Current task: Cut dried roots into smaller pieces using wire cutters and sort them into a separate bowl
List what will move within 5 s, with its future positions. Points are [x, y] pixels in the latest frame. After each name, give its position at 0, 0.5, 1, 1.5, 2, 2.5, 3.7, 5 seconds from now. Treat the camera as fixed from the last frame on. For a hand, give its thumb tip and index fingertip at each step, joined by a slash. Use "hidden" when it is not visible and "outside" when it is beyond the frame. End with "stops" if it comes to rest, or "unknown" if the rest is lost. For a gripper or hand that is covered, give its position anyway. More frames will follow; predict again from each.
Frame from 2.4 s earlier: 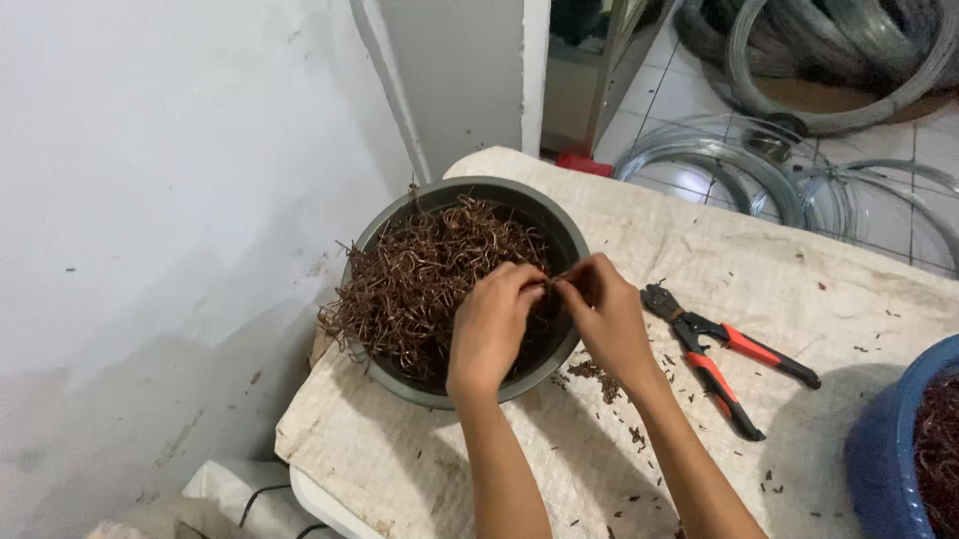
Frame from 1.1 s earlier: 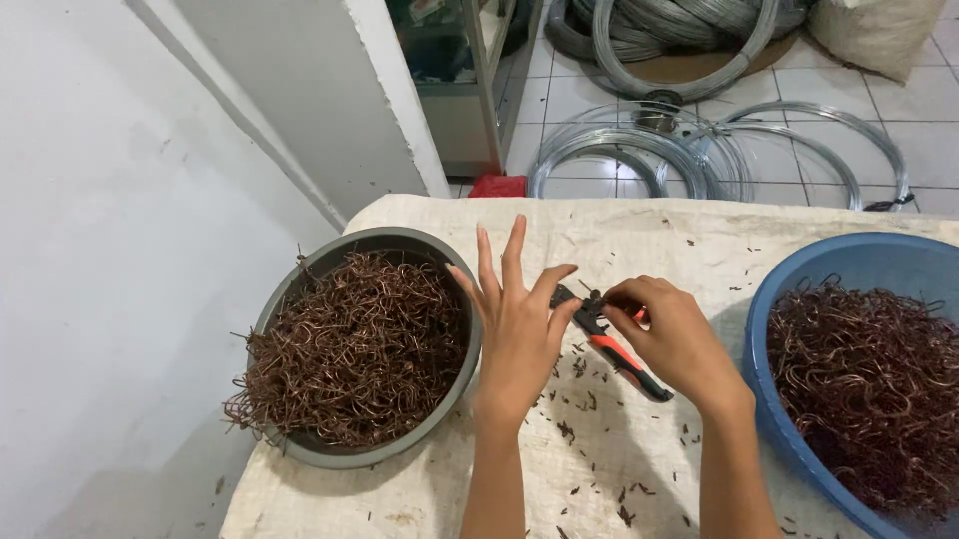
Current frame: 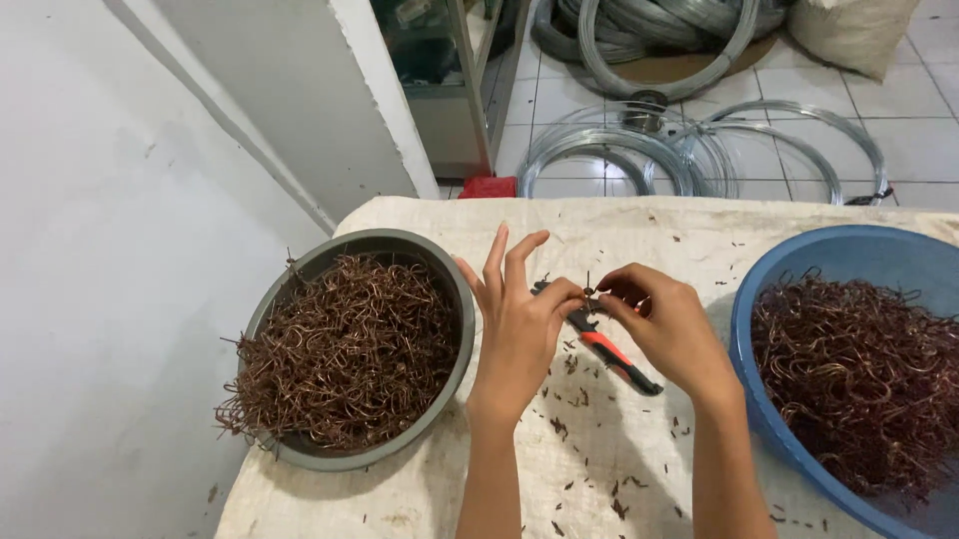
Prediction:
orange and black wire cutters: [595, 335] [595, 335] [595, 335] [595, 335] [595, 335] [595, 335] [578, 309] [587, 291]
curly dried root piece: [589, 292] [592, 300] [584, 304] [583, 304] [587, 301] [579, 291] [573, 302] [562, 300]
left hand: [587, 300]/[578, 298] [590, 304]/[575, 300] [582, 307]/[571, 304] [580, 305]/[569, 302] [579, 302]/[571, 300] [579, 300]/[569, 295] [572, 305]/[565, 305] [558, 305]/[556, 304]
right hand: [600, 301]/[597, 283] [601, 304]/[597, 294] [598, 306]/[593, 297] [595, 306]/[592, 301] [597, 299]/[594, 294] [600, 291]/[598, 277] [582, 330]/[585, 314] [586, 313]/[612, 340]

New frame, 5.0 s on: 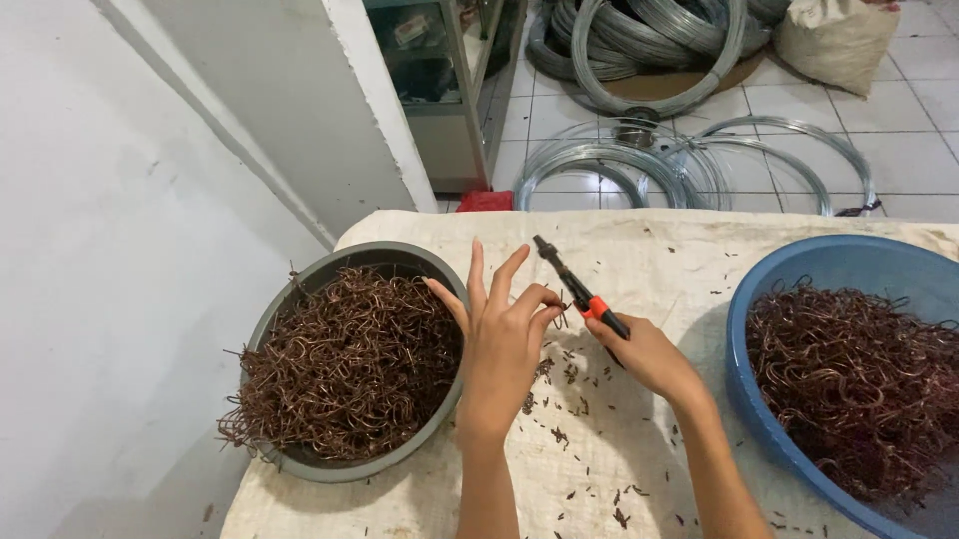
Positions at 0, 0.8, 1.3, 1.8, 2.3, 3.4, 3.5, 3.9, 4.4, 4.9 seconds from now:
orange and black wire cutters: [586, 299] [584, 314] [598, 307] [602, 306] [605, 307] [610, 303] [610, 304] [609, 303] [609, 305] [603, 309]
curly dried root piece: [562, 307] [526, 301] [544, 283] [560, 286] [568, 285] [568, 278] [569, 277] [571, 281] [572, 283] [563, 284]
left hand: [559, 312]/[557, 310] [521, 304]/[521, 305] [534, 285]/[536, 287] [553, 291]/[553, 291] [560, 290]/[567, 297] [556, 288]/[562, 291] [557, 289]/[561, 291] [562, 291]/[564, 292] [564, 293]/[570, 299] [562, 294]/[556, 299]
right hand: [585, 321]/[612, 347] [599, 342]/[606, 314] [610, 338]/[623, 290] [615, 339]/[628, 289] [618, 335]/[631, 296] [620, 337]/[629, 294] [613, 331]/[628, 293] [619, 338]/[629, 292] [621, 340]/[631, 294] [616, 339]/[621, 312]

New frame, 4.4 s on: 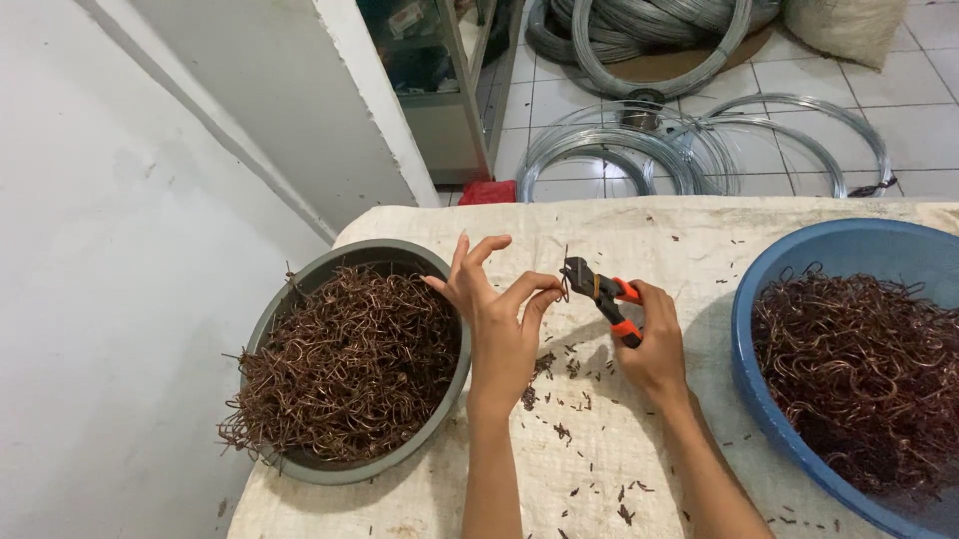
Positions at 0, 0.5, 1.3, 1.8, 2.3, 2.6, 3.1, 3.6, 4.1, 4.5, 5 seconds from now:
orange and black wire cutters: [608, 296] [603, 300] [606, 285] [586, 319] [594, 330] stops
curly dried root piece: [565, 277] [556, 279] [524, 277] [540, 280] [614, 280] hidden hidden hidden hidden hidden hidden
left hand: [557, 288]/[563, 294] [555, 290]/[549, 294] [527, 283]/[517, 286] [546, 289]/[530, 289] [613, 294]/[601, 294] [710, 362]/[713, 287] [554, 332]/[550, 296] [400, 348]/[414, 331] [389, 351]/[399, 336] [385, 351]/[384, 324] [408, 351]/[410, 348]
right hand: [621, 332]/[630, 285] [617, 331]/[621, 303] [620, 324]/[646, 290] [577, 331]/[593, 298] [616, 307]/[615, 301] [798, 337]/[810, 317] [613, 357]/[620, 325] [461, 361]/[458, 352] [453, 342]/[452, 341] [418, 332]/[417, 324] [415, 326]/[412, 309]

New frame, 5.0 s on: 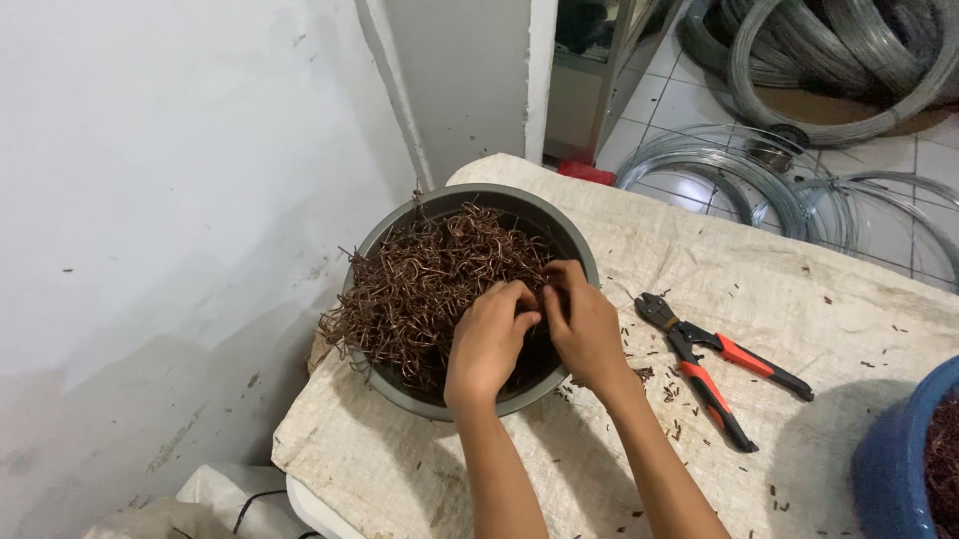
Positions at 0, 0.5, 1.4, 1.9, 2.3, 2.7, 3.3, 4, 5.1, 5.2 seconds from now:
orange and black wire cutters: [703, 355] [703, 355] [703, 355] [703, 355] [703, 355] [706, 360] [716, 317] [754, 319] [753, 344] [748, 341]
curly dried root piece: hidden [644, 310] [772, 317] [779, 317] [762, 326] [756, 323] [756, 326] [742, 315] [765, 310] [764, 308]
left hand: [539, 313]/[536, 309] [644, 314]/[631, 319] [762, 327]/[754, 330] [784, 335]/[766, 329] [767, 340]/[749, 331] [745, 336]/[733, 328] [746, 338]/[734, 331] [732, 325]/[720, 319] [752, 325]/[737, 320] [757, 326]/[742, 321]
right hand: [545, 288]/[544, 270] [660, 311]/[634, 288] [750, 337]/[738, 327] [756, 331]/[724, 330] [752, 331]/[718, 346] [692, 410]/[747, 355] [731, 350]/[734, 341] [739, 353]/[742, 344] [738, 381]/[781, 329] [738, 380]/[779, 329]

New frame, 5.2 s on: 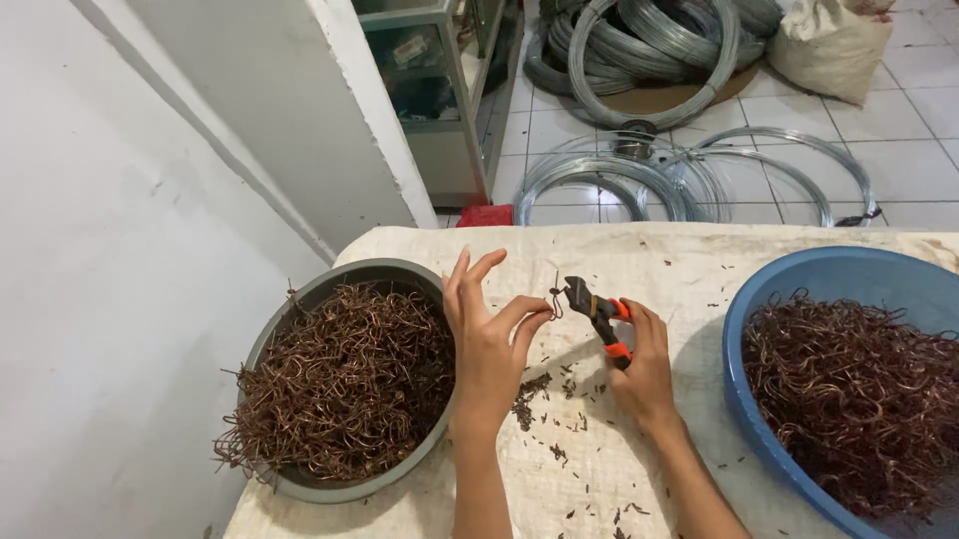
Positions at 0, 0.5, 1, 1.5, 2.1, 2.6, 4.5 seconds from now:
orange and black wire cutters: [605, 319] [605, 322] [603, 327] [594, 328] [588, 331] [594, 344] [594, 344]
curly dried root piece: [556, 296] [563, 301] [563, 307] [535, 320] [532, 312] [567, 313] hidden
left hand: [554, 313]/[546, 312] [559, 320]/[551, 319] [562, 326]/[554, 326] [540, 320]/[535, 320] [543, 322]/[532, 320] [567, 313]/[558, 300] [395, 369]/[402, 348]
right hand: [612, 355]/[622, 301] [614, 358]/[621, 304] [610, 358]/[614, 316] [610, 366]/[617, 351] [575, 342]/[578, 308] [575, 329]/[572, 324] [444, 359]/[446, 357]

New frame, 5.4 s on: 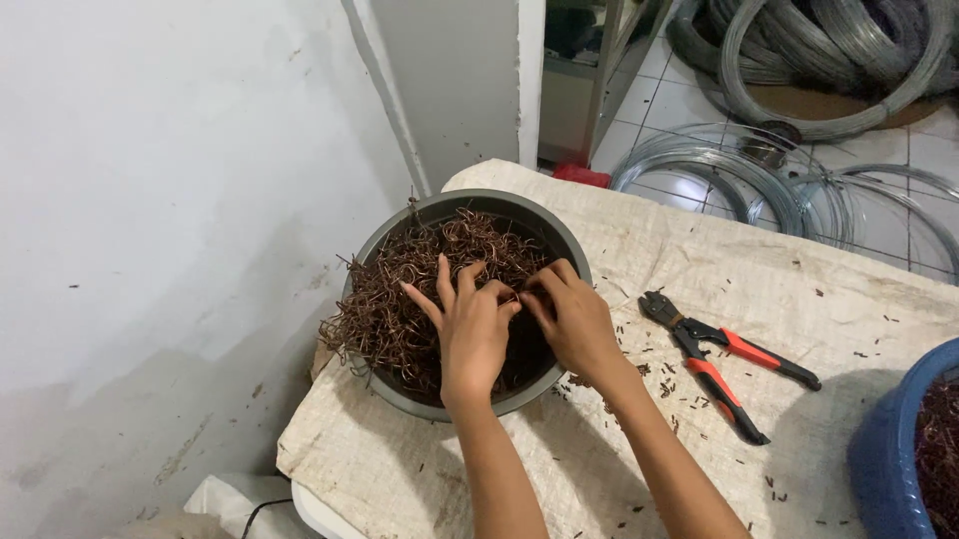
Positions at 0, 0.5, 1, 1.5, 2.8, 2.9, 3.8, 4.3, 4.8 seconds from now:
orange and black wire cutters: [709, 349] [709, 349] [709, 349] [709, 349] [719, 358] [711, 356] [713, 313] [698, 314] [695, 318]
curly dried root piece: [518, 296] [611, 299] [738, 309] [747, 314] [731, 338] [732, 335] [729, 346] [707, 319] [714, 307]
left hand: [520, 300]/[512, 294] [615, 299]/[605, 294] [730, 344]/[718, 332] [738, 336]/[734, 340] [718, 349]/[712, 345] [718, 347]/[713, 341] [721, 354]/[716, 359] [695, 332]/[687, 334] [699, 320]/[688, 320]
right hand: [522, 297]/[527, 291] [615, 311]/[604, 315] [727, 313]/[711, 322] [765, 318]/[754, 308] [727, 370]/[747, 347] [711, 396]/[745, 359] [717, 345]/[728, 338] [700, 355]/[695, 357] [678, 357]/[684, 351]

